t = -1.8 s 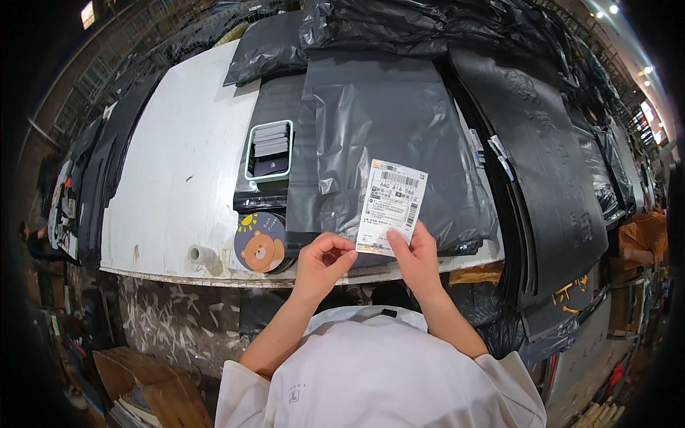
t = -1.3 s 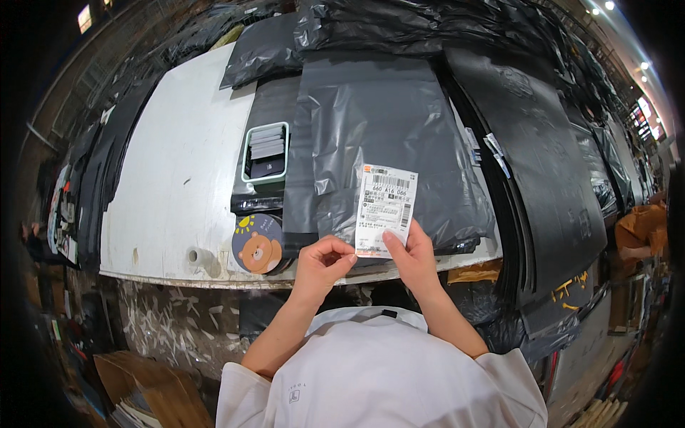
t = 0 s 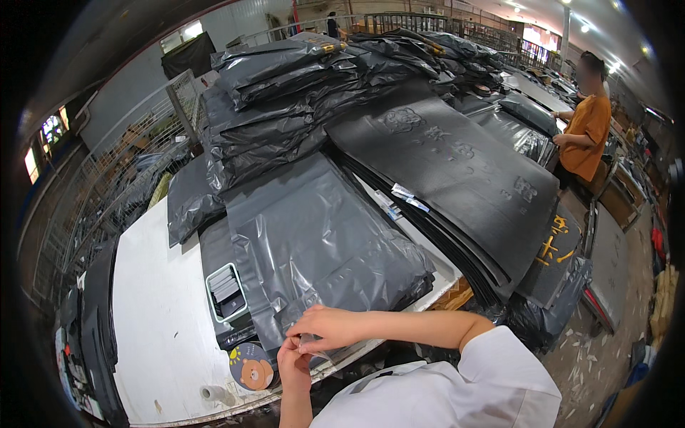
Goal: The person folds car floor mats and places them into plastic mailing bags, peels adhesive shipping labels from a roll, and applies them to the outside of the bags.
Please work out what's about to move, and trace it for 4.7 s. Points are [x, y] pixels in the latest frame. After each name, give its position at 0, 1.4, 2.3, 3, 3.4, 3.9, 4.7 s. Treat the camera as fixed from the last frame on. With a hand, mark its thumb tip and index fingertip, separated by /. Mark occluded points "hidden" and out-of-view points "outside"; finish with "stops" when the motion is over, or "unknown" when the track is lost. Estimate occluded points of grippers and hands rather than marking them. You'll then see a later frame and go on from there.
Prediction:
white shipping label with orange logo: [308, 345] [348, 347] [344, 349] [287, 319] [331, 316] [326, 268] [339, 270]
white label backing paper: hidden hidden hidden hidden [303, 337] [268, 356] hidden
left hand: [300, 347]/[299, 345] [313, 357]/[310, 355] [306, 344]/[305, 338] [314, 337]/[312, 334] [284, 347]/[289, 348] [266, 372]/[270, 372] [291, 338]/[280, 329]
right hand: [306, 352]/[297, 339] [316, 316]/[308, 301] [316, 336]/[314, 330] [323, 335]/[318, 327] [354, 300]/[347, 300] [327, 295]/[322, 286] [435, 276]/[436, 257]

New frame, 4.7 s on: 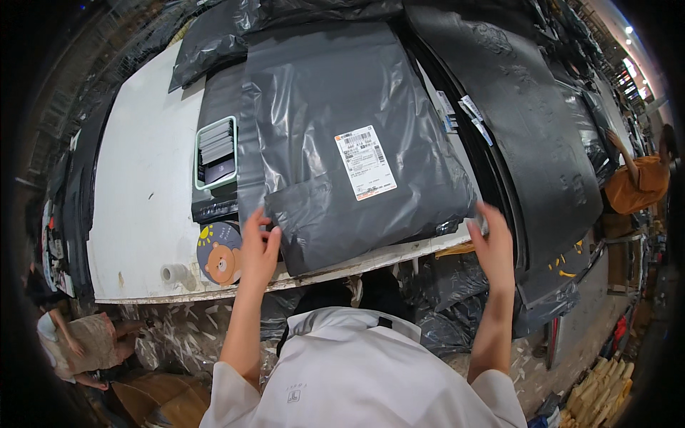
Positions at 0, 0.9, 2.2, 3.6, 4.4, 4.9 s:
white shipping label with blue header: hidden hidden [443, 114] [382, 147] [389, 147] [390, 146]
left hand: [277, 229]/[268, 213] [206, 288]/[175, 253] [446, 118]/[443, 106] [369, 127]/[363, 122] [377, 123]/[373, 123] [379, 121]/[375, 121]
right hand: [471, 225]/[482, 204] outside [513, 212]/[521, 200] [598, 162]/[612, 163] [523, 201]/[540, 194] [588, 213]/[580, 218]

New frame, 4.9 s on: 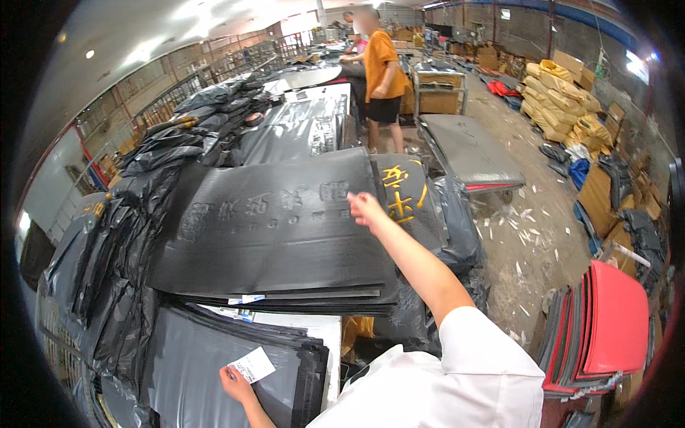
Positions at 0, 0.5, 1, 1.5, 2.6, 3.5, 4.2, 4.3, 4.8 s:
white shipping label with blue header: [252, 366] [249, 370] [251, 368] [276, 377] [316, 262] [313, 271] [320, 254] [334, 191] [323, 227]
left hand: [230, 368]/[230, 369] [229, 372]/[228, 374] [230, 370]/[231, 372] [244, 371]/[249, 376] unknown
right hand: [347, 195]/[356, 195] [317, 278]/[315, 256] [348, 180]/[327, 201] [277, 375]/[270, 363] [328, 261]/[333, 260] [324, 268]/[331, 269] [331, 248]/[333, 251] [350, 198]/[349, 203] [332, 233]/[334, 238]

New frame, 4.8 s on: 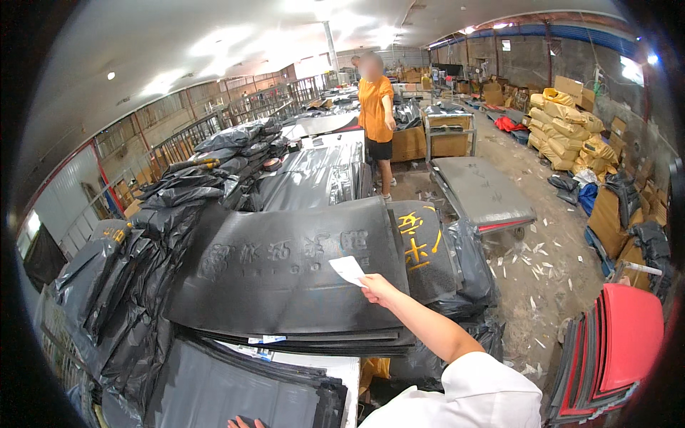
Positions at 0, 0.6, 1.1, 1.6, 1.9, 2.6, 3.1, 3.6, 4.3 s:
white shipping label with blue header: [349, 271] [329, 318] [335, 349] [320, 386] [306, 408] [292, 400] outside outside outside
left hand: [257, 421]/[236, 418] [259, 421]/[238, 418] [259, 418]/[239, 416] [260, 412]/[253, 405] [301, 404]/[300, 400] outside outside outside outside
right hand: [358, 277]/[359, 282] [338, 317]/[339, 324] [342, 344]/[347, 351] [336, 380]/[338, 387] [326, 413]/[327, 415] [317, 413]/[313, 410] outside outside outside

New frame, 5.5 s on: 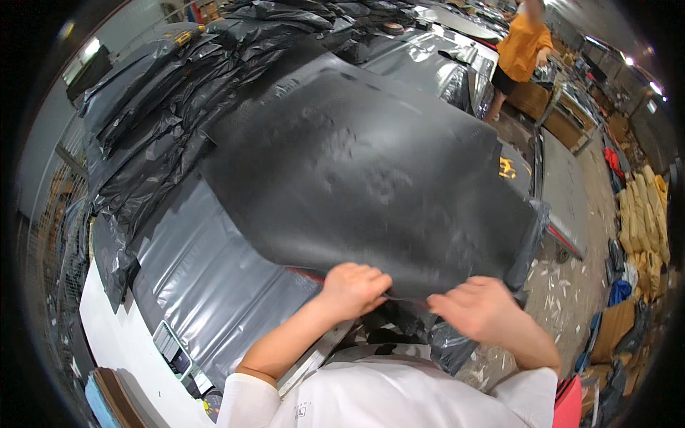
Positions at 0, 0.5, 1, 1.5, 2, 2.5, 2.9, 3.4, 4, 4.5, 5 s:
red welcome mat with black backing: [369, 187] [337, 130] [327, 162] [328, 159] [319, 212] [328, 217] stops
left hand: [382, 295]/[386, 276] [244, 185]/[215, 162] [321, 215]/[306, 196] [334, 227]/[332, 202] [326, 280]/[335, 258] [341, 360]/[341, 344] [376, 405]/[377, 398] [412, 413]/[409, 406] [414, 413]/[412, 407] [435, 385]/[426, 387] [452, 381]/[438, 383]
right hand: [449, 305]/[451, 297] [356, 161]/[357, 129] [341, 175]/[341, 148] [373, 206]/[364, 179] [384, 261]/[376, 238] [438, 377]/[442, 370] [431, 402]/[432, 400] [455, 410]/[452, 407] [460, 415]/[451, 408] [461, 411]/[452, 405] [427, 422]/[430, 418]

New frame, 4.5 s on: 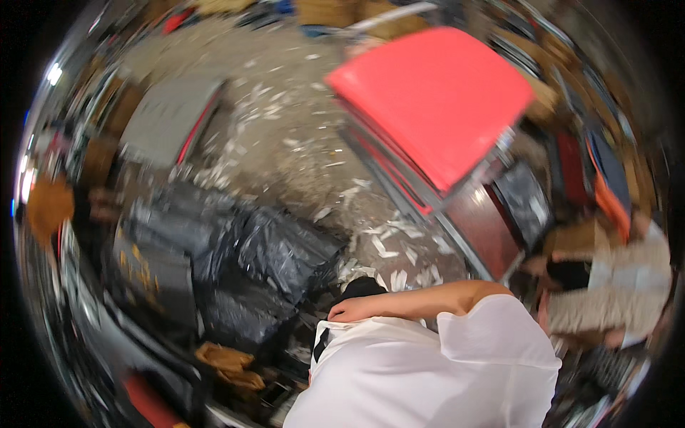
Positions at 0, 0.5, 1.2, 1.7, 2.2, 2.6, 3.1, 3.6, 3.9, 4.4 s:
left hand: [305, 351]/[317, 344] [298, 332]/[310, 332] [295, 363]/[295, 356] [332, 415]/[329, 410] [391, 374]/[396, 369] [383, 334]/[380, 324] [462, 327]/[462, 326] [442, 337]/[442, 337] [405, 390]/[405, 391] [280, 342]/[260, 340]
right hand: [328, 324]/[328, 323] [369, 321]/[371, 307] [309, 268]/[304, 257] outside outside outside [310, 341]/[307, 345] [323, 288]/[317, 285] [372, 189]/[371, 184] [386, 263]/[384, 258]

